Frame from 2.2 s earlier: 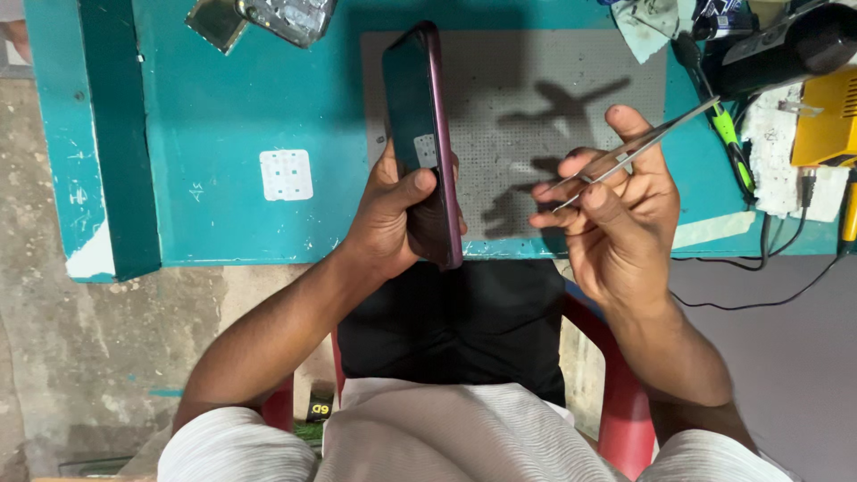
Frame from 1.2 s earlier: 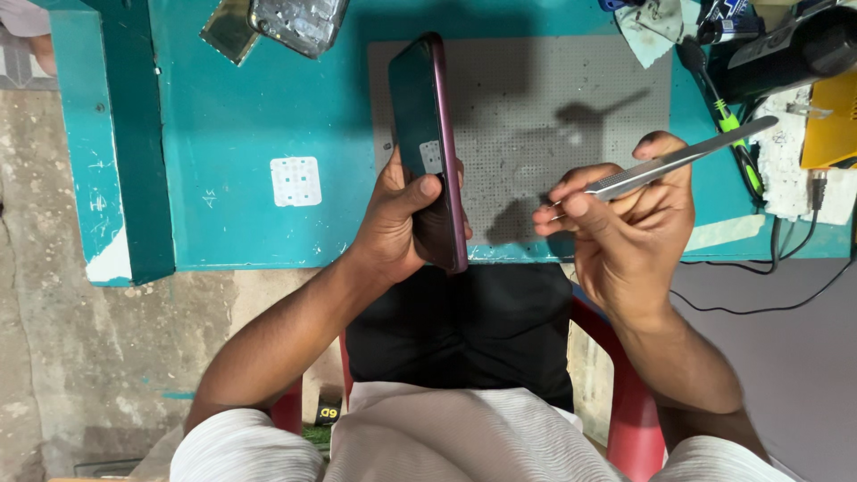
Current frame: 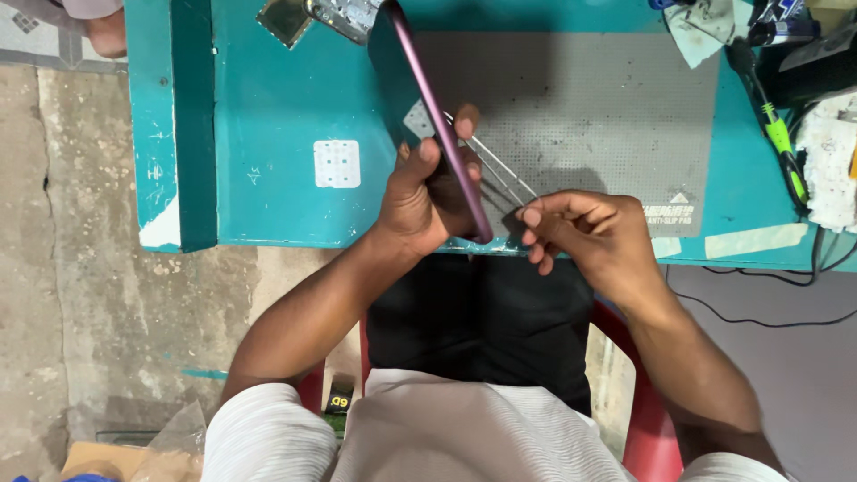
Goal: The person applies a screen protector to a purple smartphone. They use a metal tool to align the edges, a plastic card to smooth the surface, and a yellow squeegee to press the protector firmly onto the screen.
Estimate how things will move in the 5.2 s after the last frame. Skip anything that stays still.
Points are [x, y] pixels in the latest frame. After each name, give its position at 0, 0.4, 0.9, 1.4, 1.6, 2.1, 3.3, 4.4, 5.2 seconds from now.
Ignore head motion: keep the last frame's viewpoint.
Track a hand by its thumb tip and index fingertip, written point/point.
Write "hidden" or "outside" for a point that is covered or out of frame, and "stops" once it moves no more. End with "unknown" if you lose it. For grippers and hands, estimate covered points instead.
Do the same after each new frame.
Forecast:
purple smartphone: [426, 120] [425, 119] [418, 115] [425, 117] [437, 124] [445, 135] [450, 152] [457, 144] [462, 137]
metal tweezers: [475, 150] [470, 141] [462, 140] [463, 138] [470, 138] [639, 141] [642, 225] [656, 234] [786, 211]
left hand: [428, 149]/[447, 129] [431, 131]/[455, 115] [416, 128]/[443, 120] [420, 128]/[455, 126] [431, 138]/[460, 124] [434, 153]/[465, 102] [452, 173]/[482, 149] [477, 170]/[481, 130] [480, 163]/[479, 129]
right hand: [534, 216]/[525, 215] [525, 189]/[529, 175] [545, 180]/[546, 170] [550, 172]/[558, 168] [554, 162]/[546, 133] [575, 165]/[590, 147] [552, 221]/[589, 184] [558, 223]/[598, 216] [663, 194]/[708, 173]

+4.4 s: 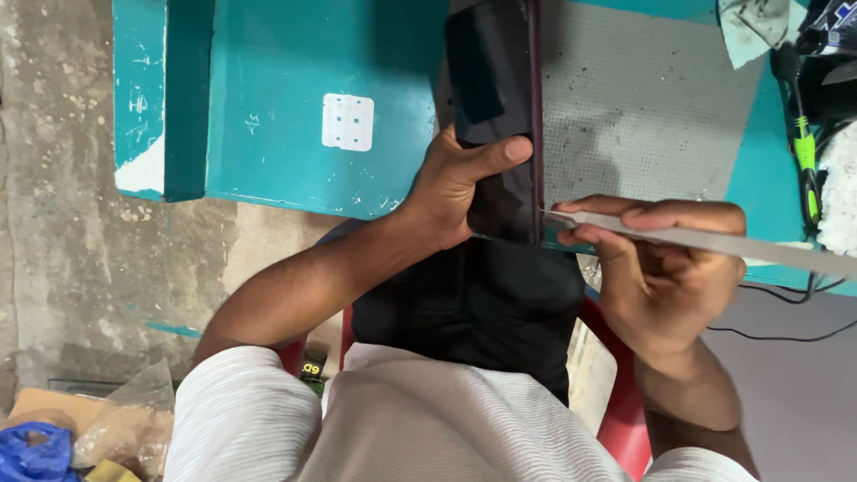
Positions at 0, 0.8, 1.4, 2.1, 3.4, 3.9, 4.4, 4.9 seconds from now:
purple smartphone: [499, 118] [508, 110] [521, 118] [528, 118] [526, 124] [522, 126] [516, 130] [519, 134]
metal tweezers: [710, 241] outside [703, 71] [703, 71] [703, 71] [703, 71] [703, 71] [708, 44]
metal pry tool with blue and black handle: hidden hidden hidden hidden hidden [744, 179] [604, 95] [597, 98]
left hand: [520, 149]/[524, 107] [526, 142]/[525, 105] [533, 146]/[530, 135] [539, 146]/[535, 137] [538, 151]/[532, 143] [533, 155]/[541, 141] [534, 154]/[539, 132] [532, 159]/[533, 142]
right hand: [604, 216]/[653, 214] [731, 199]/[789, 182] outside outside outside [699, 172]/[723, 157] [655, 143]/[672, 139] [587, 116]/[614, 90]

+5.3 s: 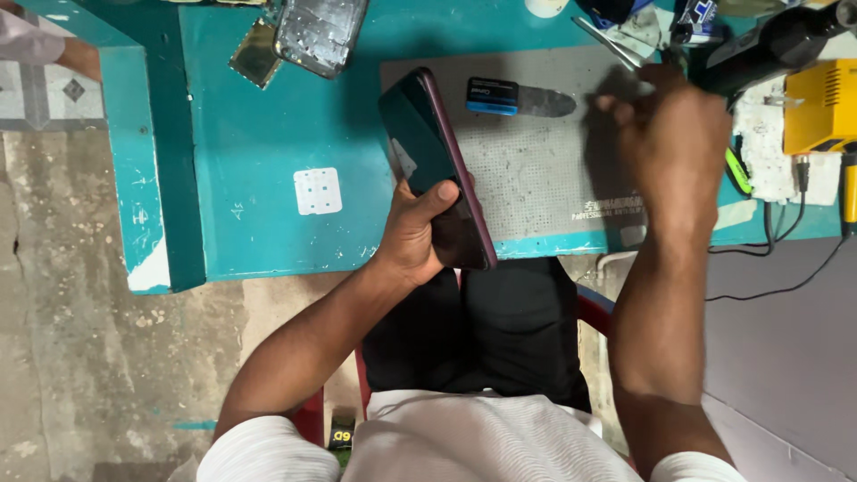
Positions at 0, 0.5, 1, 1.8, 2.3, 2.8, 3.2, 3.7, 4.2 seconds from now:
purple smartphone: [437, 167] [438, 170] [421, 169] [412, 166] [409, 166] [408, 170] [413, 166] [416, 161] [413, 158]
metal tweezers: [616, 48] [612, 75] stops
metal pry tool with blue and black handle: [520, 99] [528, 110] [557, 170] [572, 250] [558, 266] [571, 254] [562, 210] [535, 199] [569, 199]
left hand: [450, 187]/[459, 169] [453, 188]/[460, 171] [437, 186]/[442, 163] [433, 191]/[442, 156] [440, 192]/[443, 168] [445, 198]/[437, 163] [445, 193]/[437, 154] [444, 185]/[444, 159] [440, 177]/[438, 145]
right hand: [607, 101]/[630, 85] [525, 119]/[550, 100] [526, 221]/[549, 187] [515, 232]/[555, 227] [505, 240]/[542, 234] [500, 241]/[521, 222] [504, 228]/[512, 212] [500, 217]/[500, 216] [512, 206]/[519, 194]

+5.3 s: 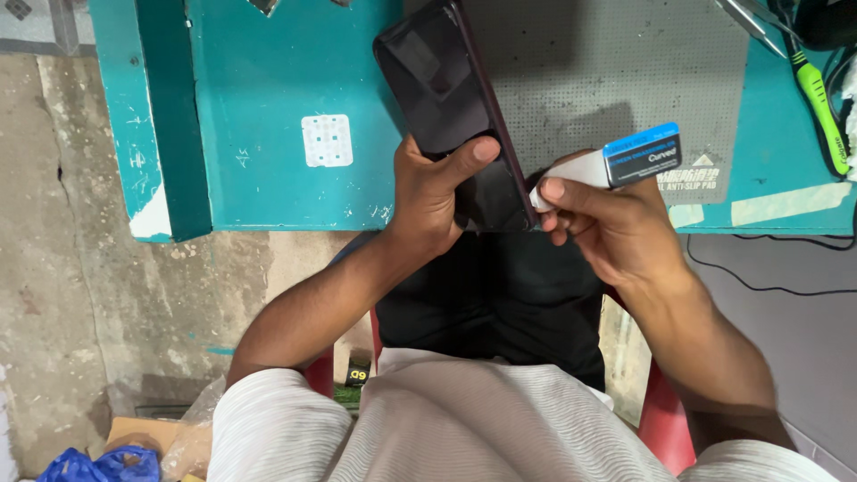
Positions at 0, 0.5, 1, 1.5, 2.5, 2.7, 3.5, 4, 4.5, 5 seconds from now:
purple smartphone: [455, 115] [476, 105] [464, 102] [478, 98] [481, 107] [481, 107] [482, 104] [482, 106] [466, 99] [444, 192]
metal pry tool with blue and black handle: [607, 166] [600, 162] [661, 131] [699, 98] stops
SIM card tray: hidden hidden hidden hidden hidden hidden hidden [545, 187] [549, 180] [505, 153]
left hand: [489, 144]/[489, 106] [512, 134]/[513, 96] [498, 115]/[491, 82] [520, 134]/[507, 114] [527, 141]/[504, 140] [527, 141]/[504, 138] [521, 127]/[502, 104] [516, 127]/[501, 92] [500, 115]/[472, 86] [462, 233]/[463, 192]
right hand: [554, 181]/[551, 182] [565, 172]/[563, 159] [597, 154]/[601, 137] [604, 180]/[598, 165] [555, 185]/[561, 175] [556, 183]/[563, 178] [550, 184]/[546, 185] [562, 186]/[562, 191] [591, 187]/[579, 183] [530, 156]/[520, 156]

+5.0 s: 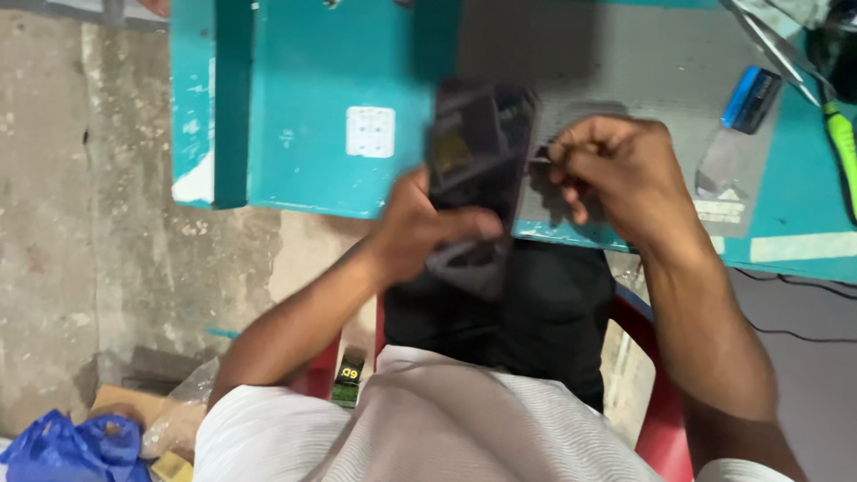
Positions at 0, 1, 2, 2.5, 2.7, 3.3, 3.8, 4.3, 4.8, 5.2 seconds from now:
purple smartphone: [479, 185] [478, 219] [530, 141] [536, 140] [526, 135] [529, 138] [532, 141] [531, 144] [535, 162] [525, 169]
SIM card tray: [542, 154] [354, 120] stops
left hand: [495, 227]/[496, 188] [497, 265]/[490, 188] [508, 141]/[564, 77] [547, 143]/[539, 103] [547, 144]/[527, 89] [569, 151]/[529, 101] [575, 160]/[543, 114] [571, 171]/[532, 109] [579, 190]/[551, 130] [544, 201]/[532, 122]
right hand: [566, 159]/[557, 159] [460, 74]/[455, 77] [541, 236]/[547, 223] [570, 251]/[599, 213] [588, 243]/[598, 208] [600, 227]/[598, 205] [596, 222]/[593, 207] [589, 233]/[588, 219] [589, 233]/[592, 234] [561, 267]/[582, 229]

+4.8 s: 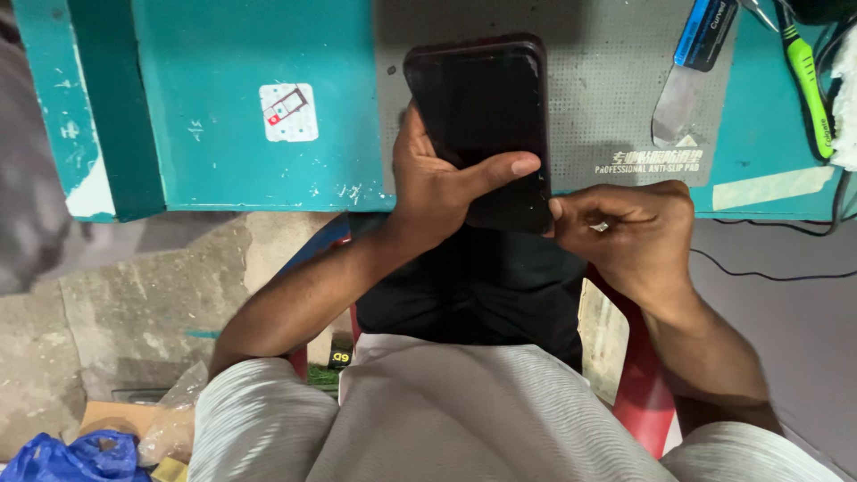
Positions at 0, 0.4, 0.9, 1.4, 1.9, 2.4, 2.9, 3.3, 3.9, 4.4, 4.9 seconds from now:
purple smartphone: [482, 134] [470, 144] [470, 140] [455, 136] [475, 135] [490, 140] [512, 160] [510, 183] [505, 229] [518, 239] [515, 239]
left hand: [528, 161]/[492, 97] [491, 177]/[473, 90] [489, 177]/[482, 41] [434, 159]/[486, 35] [401, 130]/[530, 39] [395, 145]/[551, 81] [419, 165]/[575, 151] [426, 193]/[592, 165] [433, 240]/[586, 210] [446, 268]/[586, 234] [444, 275]/[601, 203]
right hand: [549, 203]/[553, 204] [523, 243]/[539, 201] [530, 230]/[551, 201] [524, 251]/[546, 228] [490, 255]/[496, 263] [523, 278]/[500, 258] [521, 272]/[494, 255] [526, 302]/[507, 300] [571, 201]/[621, 183] [599, 209]/[632, 200] [604, 207]/[626, 208]

